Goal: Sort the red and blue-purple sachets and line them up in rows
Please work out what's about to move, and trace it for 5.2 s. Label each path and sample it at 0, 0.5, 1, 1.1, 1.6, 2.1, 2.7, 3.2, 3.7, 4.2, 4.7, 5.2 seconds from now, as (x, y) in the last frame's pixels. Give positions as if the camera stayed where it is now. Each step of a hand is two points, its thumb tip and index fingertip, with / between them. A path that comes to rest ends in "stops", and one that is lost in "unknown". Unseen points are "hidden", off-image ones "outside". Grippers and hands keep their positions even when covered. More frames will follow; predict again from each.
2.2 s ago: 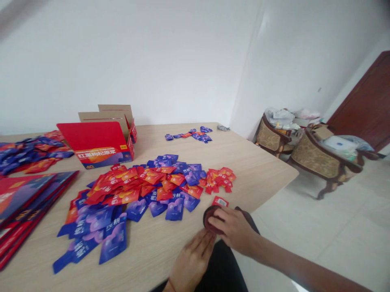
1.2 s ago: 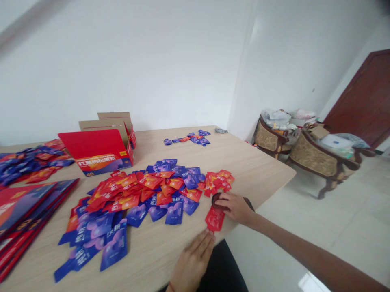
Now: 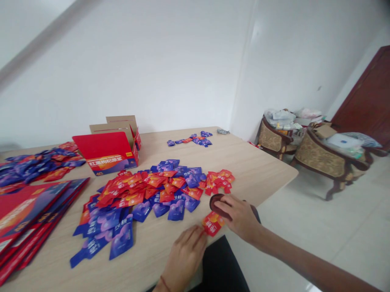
dark brown smoothing tool: (221, 206) (223, 207) (209, 220) (209, 221) (227, 203) (249, 173) stops
red-orange sachet: (213, 222) (213, 222) (219, 210) (219, 210) (215, 220) (220, 216) (218, 219) (206, 203) (167, 175) hidden hidden hidden
left hand: (201, 242)/(209, 236) (201, 248)/(207, 237) (201, 247)/(207, 237) (201, 247)/(207, 238) (200, 247)/(207, 236) (217, 225)/(215, 207) (216, 229)/(216, 213) (207, 211)/(205, 199) (168, 179)/(168, 173) unknown
right hand: (223, 215)/(214, 206) (223, 215)/(216, 211) (209, 230)/(203, 225) (210, 230)/(205, 226) (230, 206)/(222, 199) (249, 173)/(246, 171) (249, 174)/(247, 171) (249, 174)/(247, 170) (249, 174)/(247, 171) (248, 175)/(246, 171) (248, 174)/(244, 170) (247, 175)/(243, 168)

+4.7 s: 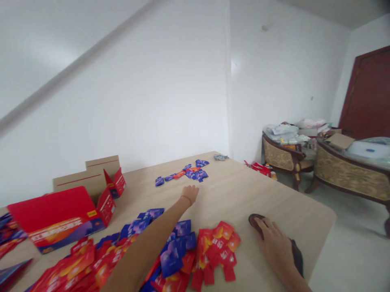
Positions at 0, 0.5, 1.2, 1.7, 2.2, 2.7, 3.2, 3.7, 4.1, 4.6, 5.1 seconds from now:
dark brown smoothing tool: (261, 225) (261, 225) (262, 226) (261, 227) (262, 229) (261, 230) outside outside outside outside outside
blue-purple sachet: hidden (205, 174) (207, 173) (204, 205) outside outside outside outside outside outside outside
left hand: (199, 198)/(197, 193) (208, 176)/(207, 172) (211, 175)/(209, 171) (206, 190)/(204, 189) outside outside outside outside outside outside outside
right hand: (262, 230)/(255, 220) (261, 231)/(253, 217) (262, 230)/(255, 219) (263, 231)/(257, 220) (260, 232)/(258, 222) (263, 237)/(255, 225) outside outside outside outside outside

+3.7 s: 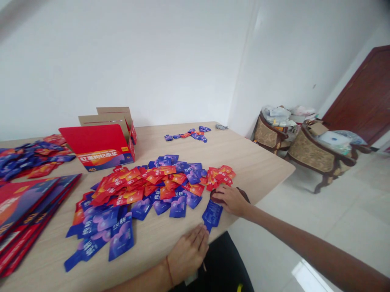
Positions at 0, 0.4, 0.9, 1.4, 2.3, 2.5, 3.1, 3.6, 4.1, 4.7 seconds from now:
dark brown smoothing tool: (220, 197) (210, 222) (228, 189) (238, 190) (204, 227) (213, 206) (207, 219) (232, 174) (246, 168) (246, 168)
blue-purple sachet: (212, 214) (214, 207) (210, 219) (200, 213) (209, 211) (206, 223) (207, 221) (210, 216) (212, 213) (215, 222)
left hand: (208, 249)/(210, 234) (206, 250)/(209, 236) (207, 253)/(207, 246) (194, 221)/(190, 220) (199, 258)/(206, 245) (200, 259)/(207, 245) (198, 257)/(206, 245) (205, 240)/(208, 230) (210, 224)/(208, 208) (208, 227)/(212, 218)
right hand: (221, 203)/(213, 198) (214, 232)/(204, 226) (228, 192)/(221, 187) (237, 193)/(230, 185) (208, 240)/(199, 232) (214, 213)/(206, 208) (210, 228)/(202, 223) (233, 179)/(226, 173) (247, 170)/(244, 166) (246, 170)/(244, 166)

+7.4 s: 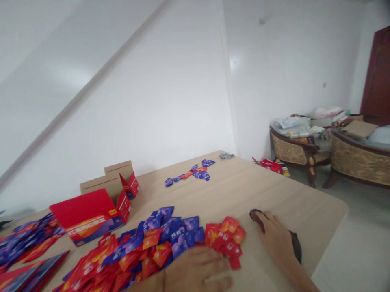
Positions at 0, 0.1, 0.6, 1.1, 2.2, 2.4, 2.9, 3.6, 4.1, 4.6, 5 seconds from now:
dark brown smoothing tool: (261, 220) (261, 220) (261, 219) (261, 218) (260, 219) (262, 220) (275, 237) (266, 254) outside outside outside
blue-purple sachet: (204, 176) (204, 176) (206, 172) (220, 178) (221, 194) (223, 258) outside outside outside outside outside
left hand: (218, 271)/(231, 257) (214, 226)/(222, 218) (214, 182)/(213, 179) (223, 190)/(222, 187) (212, 195)/(213, 193) (207, 257)/(208, 250) outside outside outside outside outside
right hand: (264, 224)/(257, 215) (263, 224)/(256, 214) (264, 227)/(254, 213) (264, 224)/(255, 213) (263, 223)/(257, 211) (261, 225)/(258, 206) (276, 247)/(261, 214) (265, 254)/(256, 230) outside outside/(225, 279) outside

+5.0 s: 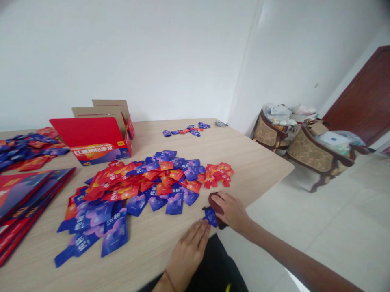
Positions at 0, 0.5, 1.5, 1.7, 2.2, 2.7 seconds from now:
dark brown smoothing tool: (218, 208) (243, 192) (209, 220) (221, 206) (211, 220) (227, 198)
blue-purple sachet: (211, 216) (217, 219) (216, 211) (214, 221) (208, 227) (217, 217)
left hand: (197, 242)/(210, 228) (207, 244)/(213, 239) (202, 246)/(210, 236) stops
right hand: (217, 211)/(211, 199) (240, 190)/(237, 178) (211, 224)/(205, 206) (220, 209)/(214, 198) (212, 226)/(205, 209) (229, 199)/(224, 187)

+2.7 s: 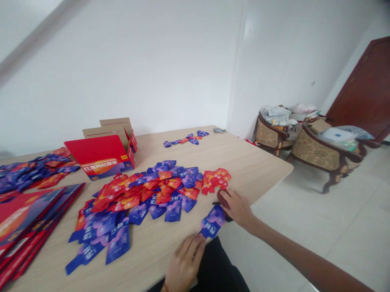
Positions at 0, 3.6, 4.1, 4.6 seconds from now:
dark brown smoothing tool: (224, 203) hidden (246, 178) hidden
blue-purple sachet: (213, 222) hidden (78, 197) (166, 167)
left hand: (199, 253)/(207, 241) (80, 221)/(76, 214) (77, 201)/(78, 201) (164, 177)/(167, 175)

